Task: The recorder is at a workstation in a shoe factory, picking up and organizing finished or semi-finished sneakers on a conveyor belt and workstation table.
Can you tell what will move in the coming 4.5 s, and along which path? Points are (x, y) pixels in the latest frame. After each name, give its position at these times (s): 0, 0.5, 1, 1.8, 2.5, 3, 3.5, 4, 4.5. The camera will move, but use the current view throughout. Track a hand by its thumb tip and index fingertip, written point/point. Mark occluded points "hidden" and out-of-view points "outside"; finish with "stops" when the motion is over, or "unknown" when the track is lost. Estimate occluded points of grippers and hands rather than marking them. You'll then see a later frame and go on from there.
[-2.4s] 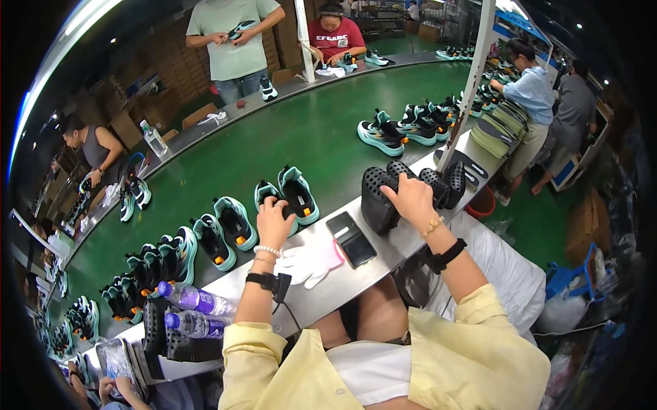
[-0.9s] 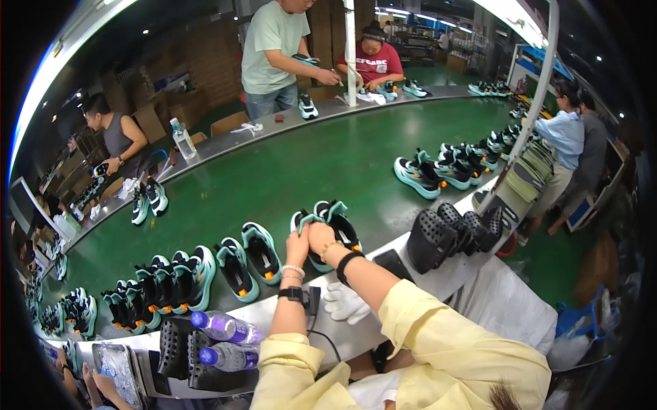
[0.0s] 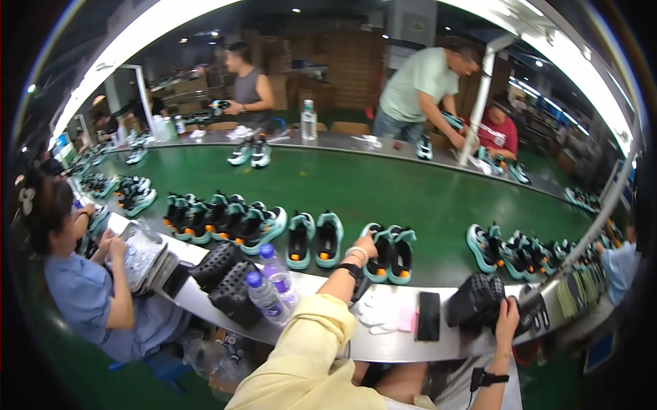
black and mint sneaker: (377, 254) (372, 254) (366, 247) (362, 251) (353, 252) (336, 234) (312, 239) stops
black and mint sneaker: (401, 255) (401, 255) (391, 253) (387, 255) (379, 255) (362, 242) (338, 242) stops
black perforated shoe insert: (491, 296) (494, 295) (434, 260) hidden hidden hidden hidden hidden hidden
left hand: (376, 251)/(371, 233) (377, 253)/(369, 229) (380, 246)/(379, 231) (381, 278)/(380, 269) (378, 277)/(374, 266) (377, 262)/(375, 238) (466, 256)/(471, 235) (487, 269)/(502, 257) (481, 270)/(495, 253)
right hand: (503, 303)/(507, 298) (496, 311)/(510, 298) (439, 273)/(450, 261) (388, 252)/(387, 253) (377, 242)/(377, 243) (426, 307)/(427, 314) (447, 333)/(443, 337) stops

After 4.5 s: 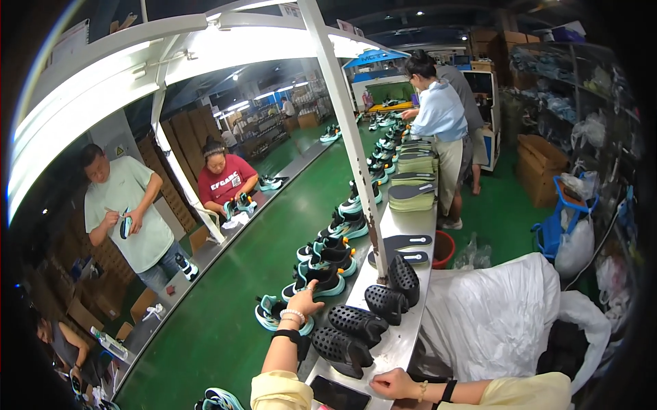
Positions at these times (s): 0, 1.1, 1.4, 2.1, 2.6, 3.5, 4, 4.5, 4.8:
black and mint sneaker: (275, 317) (244, 380) outside outside outside outside outside stops
black and mint sneaker: (281, 304) (261, 358) (253, 398) (247, 401) (243, 405) stops
black perforated shoe insert: hidden hidden (342, 340) (315, 344) (244, 403) (238, 406) hidden hidden hidden
left hand: (325, 304)/(317, 278) (280, 359)/(273, 355) (276, 400)/(259, 390) (277, 405)/(266, 406) (229, 387)/(230, 385) (245, 398)/(226, 390) (249, 398)/(226, 394) (237, 406)/(224, 401) (249, 407)/(226, 402)
right hand: (372, 385)/(376, 385) (373, 381)/(379, 382) (356, 347)/(362, 339) (321, 347)/(347, 329) (239, 402)/(248, 389) outside (373, 296)/(375, 282) (373, 325)/(372, 302) (376, 324)/(375, 302)

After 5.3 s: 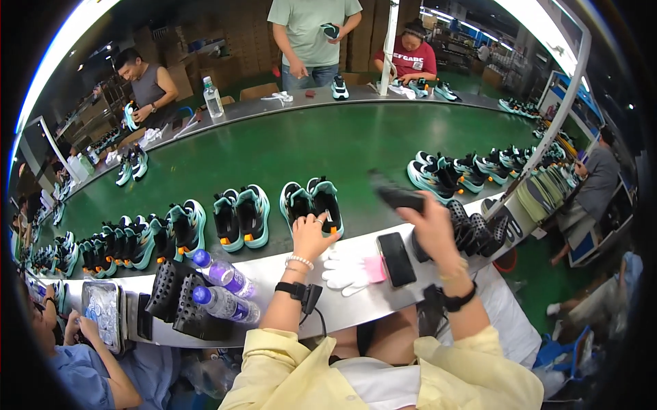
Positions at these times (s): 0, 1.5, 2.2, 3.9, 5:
black and mint sneaker: (298, 208) (291, 211) (291, 207) (351, 205) (326, 206)
black and mint sneaker: (326, 206) (315, 204) (316, 203) (379, 205) (341, 202)
left hand: (336, 234)/(326, 215) (317, 238)/(310, 223) (406, 200)/(406, 184) (361, 225)/(355, 212) (325, 186)/(316, 196)
right hand: (403, 209)/(414, 198) (306, 201)/(306, 201) (414, 268)/(414, 274) (444, 225)/(460, 225) (325, 203)/(330, 205)

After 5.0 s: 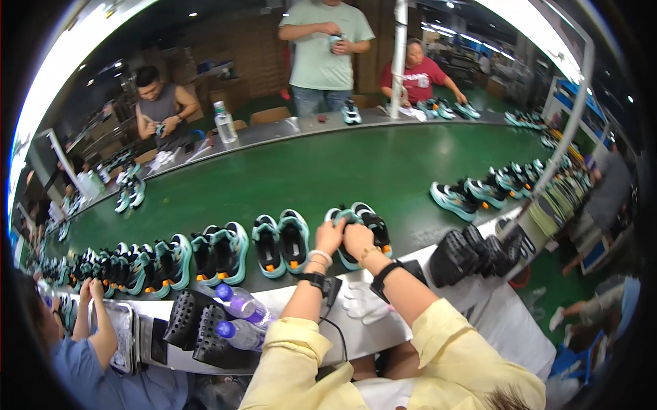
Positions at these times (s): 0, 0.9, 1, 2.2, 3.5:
black and mint sneaker: (344, 238) (328, 238) (329, 237) (327, 242) (329, 246)
left hand: (342, 218)/(333, 227) (347, 236)/(334, 219) (347, 236)/(334, 219) (346, 249)/(337, 251) (355, 317)/(345, 296)
right hand: (342, 235)/(348, 236) (347, 269)/(350, 256) (348, 269)/(350, 256) (453, 284)/(444, 284) (450, 286)/(445, 285)

